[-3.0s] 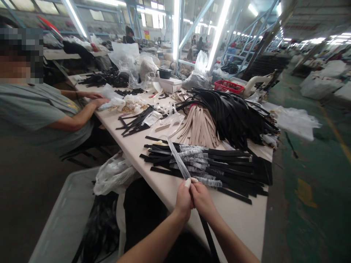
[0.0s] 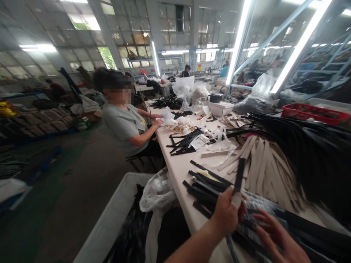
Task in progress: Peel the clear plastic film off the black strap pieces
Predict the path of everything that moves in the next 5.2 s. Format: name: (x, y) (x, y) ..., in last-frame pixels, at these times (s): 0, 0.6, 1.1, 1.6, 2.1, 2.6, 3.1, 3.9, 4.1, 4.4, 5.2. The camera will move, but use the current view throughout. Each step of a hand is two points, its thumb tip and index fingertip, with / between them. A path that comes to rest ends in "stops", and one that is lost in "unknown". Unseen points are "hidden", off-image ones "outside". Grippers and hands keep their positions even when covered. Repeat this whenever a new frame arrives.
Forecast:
black strap: (230, 232) (245, 204) (269, 217) (260, 188) (249, 183) (249, 183) hidden hidden hidden hidden hidden
clear plastic film sleeve: (231, 237) (238, 233) (258, 216) (253, 189) (246, 184) (246, 184) hidden hidden hidden hidden hidden
black strap: hidden hidden hidden hidden hidden (306, 158) (300, 181) (295, 192) (298, 200) (314, 227) outside
clear plastic film sleeve: hidden hidden hidden hidden hidden (217, 147) (231, 158) (240, 171) (238, 174) (250, 189) (250, 207)
left hand: (238, 194)/(245, 201) (250, 207)/(254, 216) (240, 217)/(246, 210) (235, 205)/(244, 186) (236, 191)/(238, 182) (210, 158)/(213, 158) (229, 171)/(232, 172) (245, 188)/(251, 193) (244, 193)/(250, 197) (265, 227)/(267, 230) outside
right hand: (257, 232)/(255, 214) (295, 177)/(290, 175) unknown

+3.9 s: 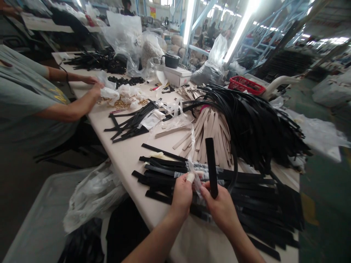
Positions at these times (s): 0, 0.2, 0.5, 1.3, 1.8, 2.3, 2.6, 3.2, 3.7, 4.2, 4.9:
black strap: (235, 168) (237, 175) (245, 197) (268, 247) outside outside outside outside outside outside outside
clear plastic film sleeve: (191, 155) (190, 159) (199, 174) (199, 192) (194, 183) (189, 184) (189, 186) (188, 185) (187, 183) (189, 186) (181, 191)
left hand: (195, 173)/(201, 175) (194, 179)/(199, 180) (210, 210)/(211, 211) (219, 242)/(217, 238) (204, 220)/(203, 219) (194, 210)/(197, 207) (195, 211)/(197, 208) (191, 210)/(194, 209) (189, 209)/(193, 208) (194, 216)/(200, 217) (191, 232)/(201, 239)
right hand: (201, 187)/(201, 191) (207, 191)/(207, 199) (213, 211)/(212, 218) (219, 236)/(217, 237) outside outside outside outside outside outside outside

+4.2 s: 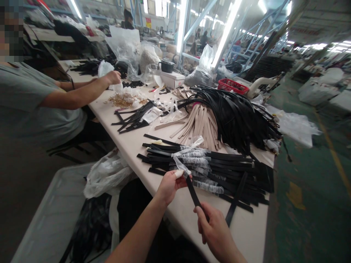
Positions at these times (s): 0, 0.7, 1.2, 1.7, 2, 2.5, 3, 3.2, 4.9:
black strap: (220, 235) (210, 229) (206, 243) (199, 244) (200, 247) (201, 245) (202, 236) (197, 234) (219, 224)
clear plastic film sleeve: (180, 153) (174, 152) (161, 158) (163, 161) (167, 163) (176, 169) (180, 173) (171, 170) (212, 171)
left hand: (184, 172)/(188, 173) (180, 175)/(187, 181) (175, 179)/(180, 183) (171, 179)/(178, 184) (177, 184)/(184, 193) (188, 194)/(196, 205) (189, 193)/(197, 201) (185, 191)/(191, 198) (223, 208)/(225, 208)
right hand: (197, 207)/(195, 217) (188, 208)/(185, 216) (185, 211)/(182, 223) (182, 217)/(179, 227) (187, 216)/(185, 229) (190, 212)/(183, 220) (191, 213)/(186, 214) (190, 215)/(184, 227) unknown

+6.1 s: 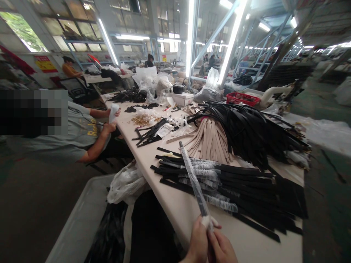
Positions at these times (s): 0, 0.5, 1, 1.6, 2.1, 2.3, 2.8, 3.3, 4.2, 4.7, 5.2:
black strap: (212, 235) (210, 237) (211, 240) (212, 232) (203, 210) (206, 192) (219, 196) (199, 188) (214, 172) stops
clear plastic film sleeve: (195, 184) (195, 191) (197, 197) (199, 207) (205, 218) (207, 206) (211, 199) (195, 188) (209, 171) stops
black strap: hidden hidden hidden hidden hidden hidden hidden hidden (238, 125) (230, 158) (216, 220)
clear plastic film sleeve: hidden hidden hidden hidden hidden hidden hidden hidden hidden (171, 132) (189, 156)
left hand: (204, 209)/(210, 214) (197, 201)/(204, 203) (202, 211)/(205, 211) (184, 173)/(188, 174) (203, 181)/(206, 189) (208, 188)/(209, 196) (196, 208)/(197, 211) (185, 190)/(188, 192) (178, 150)/(178, 146) (168, 137)/(167, 136) (190, 170)/(188, 168)
right hand: (209, 231)/(204, 242) (207, 233)/(204, 244) (206, 233)/(203, 245) (215, 240)/(210, 244) (201, 170)/(200, 173) (211, 156)/(208, 163) (279, 175)/(280, 171) (211, 191)/(207, 190) (256, 137)/(252, 137) unknown

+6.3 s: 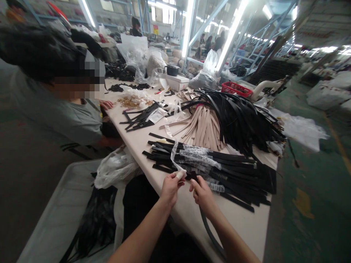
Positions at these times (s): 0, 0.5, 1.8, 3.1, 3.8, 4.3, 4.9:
black strap: hidden (211, 242) (202, 227) (199, 226) (191, 202) (190, 198) (187, 201)
clear plastic film sleeve: (173, 151) (171, 151) (174, 160) (181, 164) (179, 161) (178, 165) (174, 168)
left hand: (185, 173)/(185, 174) (185, 170)/(185, 173) (186, 182)/(189, 185) (190, 183)/(195, 189) (186, 181)/(190, 182) (184, 181)/(191, 183) (180, 181)/(186, 183)

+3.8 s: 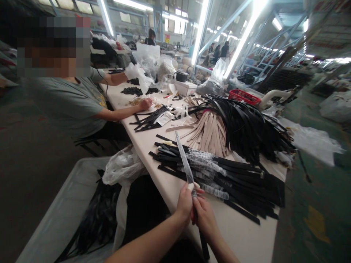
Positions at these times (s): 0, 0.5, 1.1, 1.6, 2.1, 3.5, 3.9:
black strap: (196, 205) (195, 200) (192, 203) (204, 219) (191, 219) (209, 154) (207, 149)
clear plastic film sleeve: (185, 163) (184, 167) (181, 170) (204, 218) (192, 220) (206, 153) (204, 149)
left hand: (191, 183)/(195, 185) (190, 183)/(196, 186) (186, 183)/(191, 185) (171, 153)/(179, 153) (181, 155)/(184, 159) (206, 160)/(206, 150) (196, 149)/(198, 144)
right hand: (193, 198)/(191, 211) (194, 199)/(191, 211) (198, 195)/(193, 194) (188, 183)/(184, 185) (187, 172)/(185, 164) (260, 151)/(262, 150) (227, 136)/(229, 138)

